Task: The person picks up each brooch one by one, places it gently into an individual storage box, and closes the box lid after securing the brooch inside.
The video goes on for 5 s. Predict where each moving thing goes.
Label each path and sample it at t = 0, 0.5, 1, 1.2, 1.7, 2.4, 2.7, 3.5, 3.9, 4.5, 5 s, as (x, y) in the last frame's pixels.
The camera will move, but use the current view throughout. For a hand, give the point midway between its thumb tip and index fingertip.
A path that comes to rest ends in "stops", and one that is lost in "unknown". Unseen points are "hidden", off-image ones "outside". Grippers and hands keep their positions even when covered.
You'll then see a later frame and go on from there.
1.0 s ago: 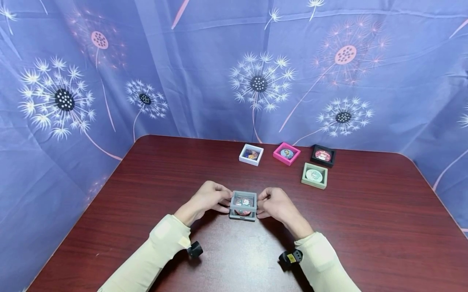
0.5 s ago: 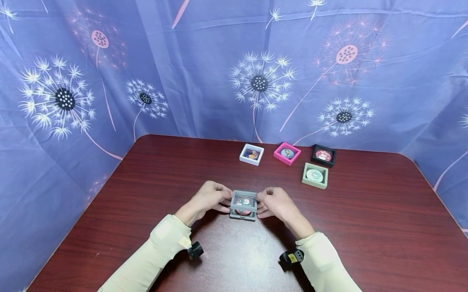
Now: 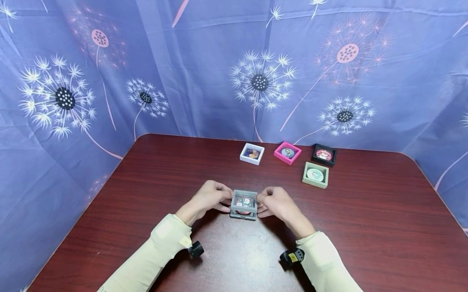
gray display box with floral brooch: (244, 204) (244, 205) (244, 205) (244, 205) (244, 205) (244, 205) (244, 205) (244, 205) (244, 205) (255, 196) (262, 191)
left hand: (236, 196) (236, 196) (236, 197) (236, 197) (236, 197) (236, 197) (236, 197) (236, 197) (237, 196) (247, 188) (255, 183)
right hand: (259, 201) (258, 202) (258, 202) (258, 202) (258, 202) (257, 202) (257, 202) (259, 202) (259, 202) (268, 193) (275, 188)

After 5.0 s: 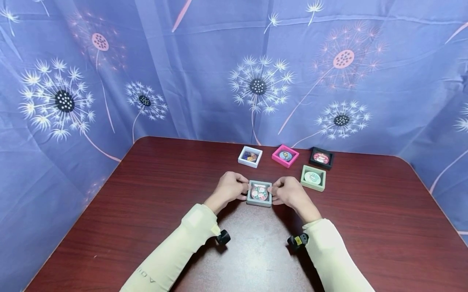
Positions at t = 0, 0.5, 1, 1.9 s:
gray display box with floral brooch: (260, 193) (264, 188) (267, 184) (271, 179)
left hand: (253, 185) (257, 181) (260, 178) (263, 175)
right hand: (273, 190) (277, 185) (280, 181) (284, 178)

